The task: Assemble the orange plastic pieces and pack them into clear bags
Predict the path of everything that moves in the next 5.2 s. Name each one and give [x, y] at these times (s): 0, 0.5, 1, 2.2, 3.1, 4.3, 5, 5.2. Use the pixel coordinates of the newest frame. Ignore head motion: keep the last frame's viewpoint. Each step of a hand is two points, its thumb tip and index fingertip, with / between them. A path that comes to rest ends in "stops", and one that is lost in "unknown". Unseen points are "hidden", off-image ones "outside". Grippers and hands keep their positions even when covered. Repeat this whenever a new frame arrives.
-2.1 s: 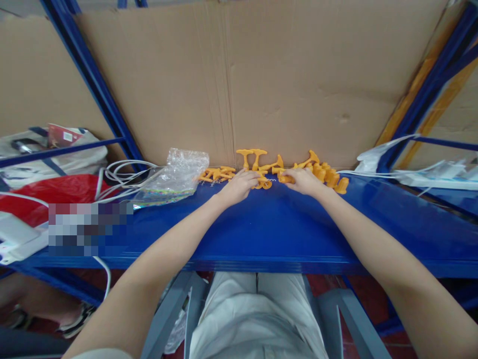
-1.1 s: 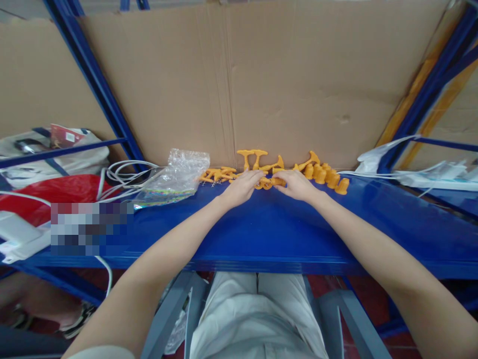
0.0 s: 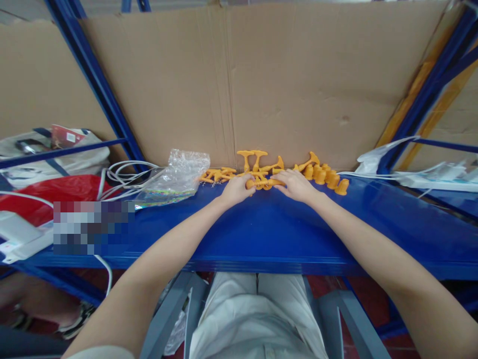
right hand: [275, 185]/[269, 180] [277, 182]/[269, 169] [275, 180]/[272, 172] [273, 176]/[278, 182] [274, 183]/[274, 174] [272, 180]/[276, 178] stops

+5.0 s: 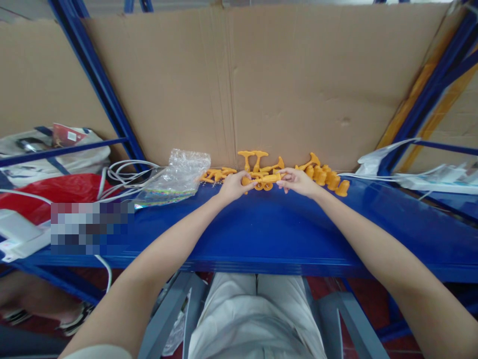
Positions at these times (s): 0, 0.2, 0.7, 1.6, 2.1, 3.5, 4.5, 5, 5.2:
orange T-handle corkscrew: [250, 181] [251, 181] [252, 182] [266, 176] stops
orange plastic corkscrew sleeve: [273, 178] [272, 179] [271, 181] [281, 182] [282, 183] [274, 184] stops
orange T-handle corkscrew: hidden hidden hidden hidden hidden [236, 180] [241, 183] [249, 191] [249, 191]
left hand: [257, 181]/[249, 181] [256, 182]/[250, 181] [255, 183]/[250, 180] [238, 188]/[239, 181] [238, 188]/[239, 181] [238, 188]/[236, 182] [239, 183]/[237, 180] [249, 194]/[250, 190] [249, 194]/[249, 192]
right hand: [274, 184]/[276, 176] [274, 182]/[277, 178] [272, 177]/[279, 187] [279, 177]/[282, 186] [283, 176]/[283, 187] [278, 185]/[276, 185] [278, 185]/[274, 180] [320, 174]/[320, 170] unknown

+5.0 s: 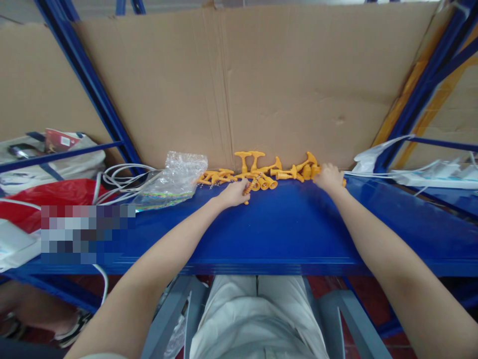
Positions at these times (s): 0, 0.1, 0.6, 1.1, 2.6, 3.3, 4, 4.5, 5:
orange T-handle corkscrew: [247, 191] [247, 191] [249, 193] [249, 193] [251, 185] [251, 183] stops
orange plastic corkscrew sleeve: [320, 177] [316, 179] [303, 187] [281, 185] [274, 184] [272, 181] [270, 180] stops
left hand: [247, 194]/[248, 190] [247, 195]/[247, 193] [248, 196]/[248, 196] [249, 196]/[248, 197] [251, 187]/[254, 186] stops

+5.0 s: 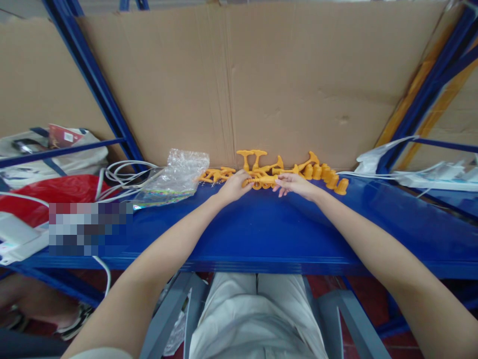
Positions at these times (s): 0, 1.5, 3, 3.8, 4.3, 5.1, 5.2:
orange T-handle corkscrew: [249, 181] [251, 181] hidden [271, 176] stops
orange plastic corkscrew sleeve: [270, 179] [269, 181] hidden [283, 181] stops
orange T-handle corkscrew: hidden hidden hidden [219, 176] [229, 174] [235, 181] [235, 181]
left hand: [252, 183]/[252, 183] [253, 183]/[253, 184] [231, 185]/[233, 178] [222, 180]/[226, 177] [228, 175]/[227, 174] [233, 185]/[233, 183] [233, 185]/[233, 184]

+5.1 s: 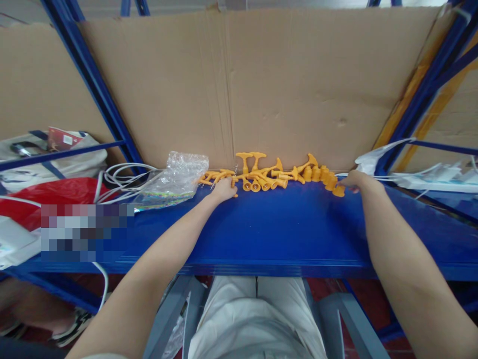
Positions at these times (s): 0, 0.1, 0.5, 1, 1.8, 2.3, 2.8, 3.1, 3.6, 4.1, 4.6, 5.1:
orange T-handle corkscrew: [235, 183] [234, 183] [235, 184] [236, 184] [240, 188] [240, 189] [241, 184] [245, 184] [250, 184] stops
orange plastic corkscrew sleeve: [337, 190] [337, 190] [314, 189] [308, 185] [299, 179] [289, 178] [283, 181] [281, 183] [277, 182] stops
left hand: [233, 187]/[232, 185] [233, 188]/[233, 186] [234, 189]/[234, 188] [235, 189]/[235, 187] [237, 191]/[237, 190] [239, 195]/[235, 187] [241, 186]/[241, 180] [245, 188]/[245, 181] [249, 188]/[251, 182] stops

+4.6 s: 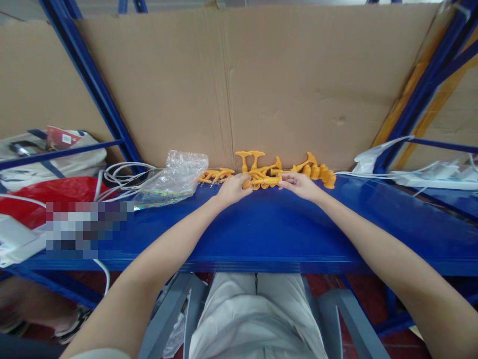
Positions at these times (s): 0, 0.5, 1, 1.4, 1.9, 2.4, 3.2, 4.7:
orange T-handle corkscrew: [250, 183] [250, 184] [252, 184] [252, 184] [251, 184] [251, 183] [251, 183] [274, 173]
orange plastic corkscrew sleeve: [273, 181] [274, 181] [275, 181] [275, 179] [273, 182] [273, 181] [273, 181] [290, 176]
left hand: [248, 187]/[252, 182] [249, 188]/[252, 183] [250, 187]/[253, 183] [250, 186]/[252, 183] [255, 186]/[252, 182] [255, 185]/[251, 183] [256, 185]/[251, 183] [226, 187]/[227, 184]
right hand: [276, 183]/[276, 181] [276, 185]/[275, 180] [277, 177]/[277, 182] [278, 184]/[277, 174] [275, 183]/[277, 182] [275, 187]/[273, 176] [275, 182]/[277, 184] [281, 176]/[286, 175]

